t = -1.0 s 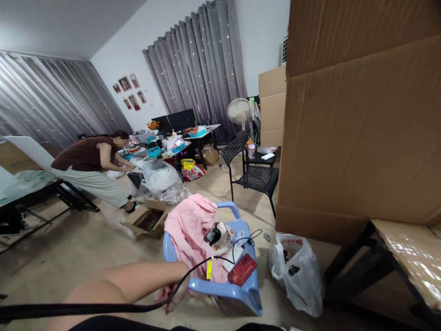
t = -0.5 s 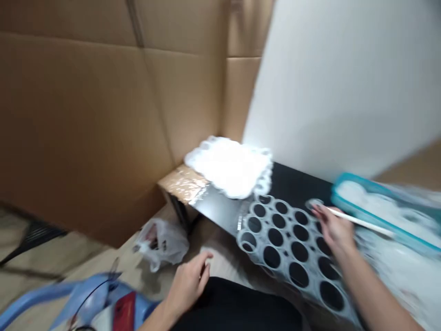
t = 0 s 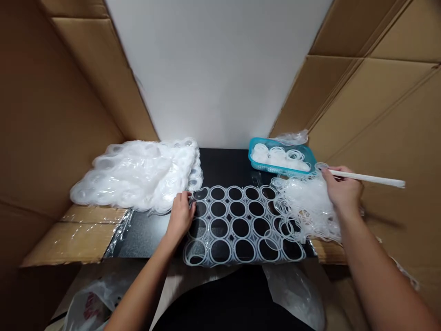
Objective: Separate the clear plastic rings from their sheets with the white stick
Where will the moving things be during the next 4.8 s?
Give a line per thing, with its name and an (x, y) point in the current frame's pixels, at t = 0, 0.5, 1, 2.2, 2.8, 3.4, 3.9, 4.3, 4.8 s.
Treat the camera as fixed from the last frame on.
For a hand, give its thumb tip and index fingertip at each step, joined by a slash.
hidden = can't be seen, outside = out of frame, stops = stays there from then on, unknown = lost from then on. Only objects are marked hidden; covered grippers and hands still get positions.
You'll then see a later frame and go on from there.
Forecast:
white stick: (367, 178) (304, 204) (313, 230) (309, 215) (294, 199) (279, 215) (270, 229) (311, 197) (272, 205)
clear plastic ring sheet: (243, 225) (238, 223) (239, 225) (231, 216) (216, 204) (220, 197) stops
left hand: (194, 203)/(194, 195) (196, 197)/(199, 183) (196, 207)/(199, 181) (182, 179)/(191, 162) (246, 210)/(254, 199) (248, 239)/(255, 226) (249, 236)/(256, 226) (255, 239)/(259, 227) (254, 226)/(255, 214)
right hand: (320, 171)/(322, 173) (283, 213)/(287, 220) (283, 229)/(285, 232) (279, 203)/(279, 207) (266, 193)/(267, 196) (260, 219)/(264, 225) (257, 224)/(253, 228) (288, 194)/(286, 196) (259, 207)/(258, 211)

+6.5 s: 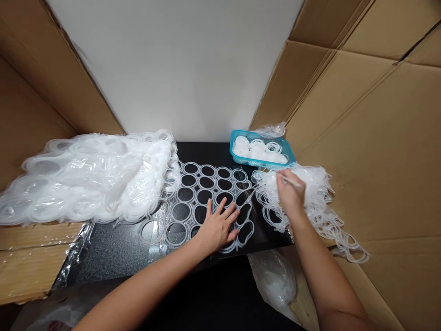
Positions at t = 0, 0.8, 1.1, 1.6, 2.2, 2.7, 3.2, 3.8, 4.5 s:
white stick: (289, 181) (255, 195) (263, 191) (254, 184) (254, 187) (257, 189) (247, 177) (236, 184) (238, 186)
clear plastic ring sheet: (205, 205) (205, 212) (204, 212) (203, 217) stops
left hand: (240, 232)/(241, 213) (239, 219)/(241, 202) (237, 221)/(240, 204) (239, 213)/(238, 194) (238, 213)/(238, 195) (237, 212)/(237, 196) (224, 208)/(222, 193) stops
right hand: (278, 176)/(274, 179) (243, 199)/(244, 202) (257, 184)/(253, 188) (241, 191)/(242, 194) (240, 191)/(240, 194) (252, 182)/(249, 186) (234, 182)/(235, 185) (224, 189)/(224, 191) (224, 189)/(224, 192)

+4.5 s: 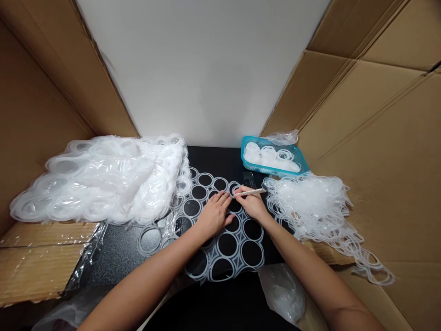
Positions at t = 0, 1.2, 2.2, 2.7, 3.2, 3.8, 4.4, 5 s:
white stick: (250, 192) (258, 193) (244, 213) (268, 200) (253, 213) (247, 227) (302, 198) (264, 213)
clear plastic ring sheet: (213, 223) (216, 220) (215, 217) (216, 216) (217, 216) (216, 216) (221, 208) (221, 209)
left hand: (234, 215)/(233, 198) (237, 210)/(237, 200) (232, 224)/(235, 208) (238, 222)/(239, 208) (233, 232)/(237, 218) (233, 232)/(237, 218) (244, 217)/(244, 204) (234, 236)/(239, 225)
right hand: (235, 194)/(236, 197) (242, 197)/(242, 200) (240, 203)/(235, 205) (247, 203)/(249, 207) (239, 215)/(239, 218) (238, 216)/(233, 218) (269, 194)/(274, 198) (246, 217)/(249, 221)

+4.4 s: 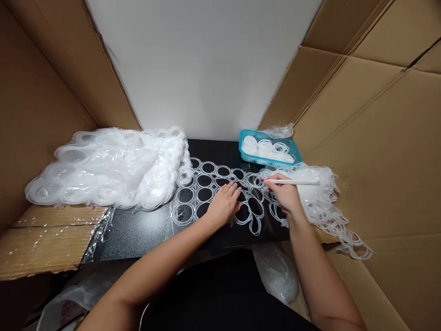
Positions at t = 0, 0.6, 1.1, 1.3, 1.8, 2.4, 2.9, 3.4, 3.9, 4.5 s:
white stick: (293, 182) (258, 197) (253, 202) (245, 218) (297, 183) (269, 196) (289, 185) (263, 208) (253, 226) (283, 185)
left hand: (240, 202)/(241, 191) (231, 218)/(236, 209) (233, 219)/(238, 208) (233, 220)/(237, 208) (236, 217)/(240, 209) (243, 209)/(247, 198) (235, 215)/(240, 211) (235, 222)/(242, 216) (233, 222)/(242, 216) (241, 214)/(245, 210)
right hand: (263, 180)/(268, 184) (242, 202)/(245, 205) (239, 203)/(242, 208) (238, 207)/(233, 210) (269, 180)/(276, 185) (251, 194)/(259, 197) (262, 188)/(268, 192) (244, 211)/(248, 216) (243, 213)/(240, 218) (258, 192)/(266, 194)

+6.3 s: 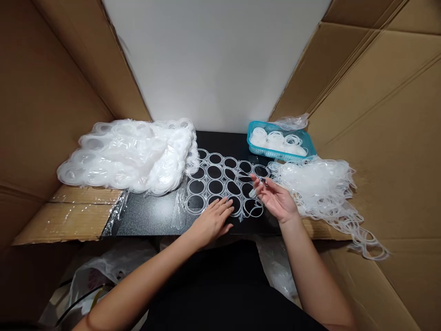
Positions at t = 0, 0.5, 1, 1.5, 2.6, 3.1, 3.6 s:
white stick: (262, 181) (261, 184) (253, 193) (247, 210) (263, 210) (272, 179) (258, 186)
clear plastic ring sheet: (226, 187) (227, 181) (227, 181) (226, 181) (233, 180) (234, 183) (227, 183)
left hand: (231, 224)/(237, 210) (226, 214)/(230, 206) (226, 216)/(232, 205) (224, 215)/(232, 206) (239, 199)/(236, 205) (227, 208)/(228, 206) (219, 210)/(223, 200)
right hand: (263, 180)/(265, 176) (238, 188)/(243, 192) (236, 200)/(241, 204) (239, 196)/(234, 196) (242, 198)/(239, 201) (271, 177)/(275, 177) (234, 192)/(236, 193)

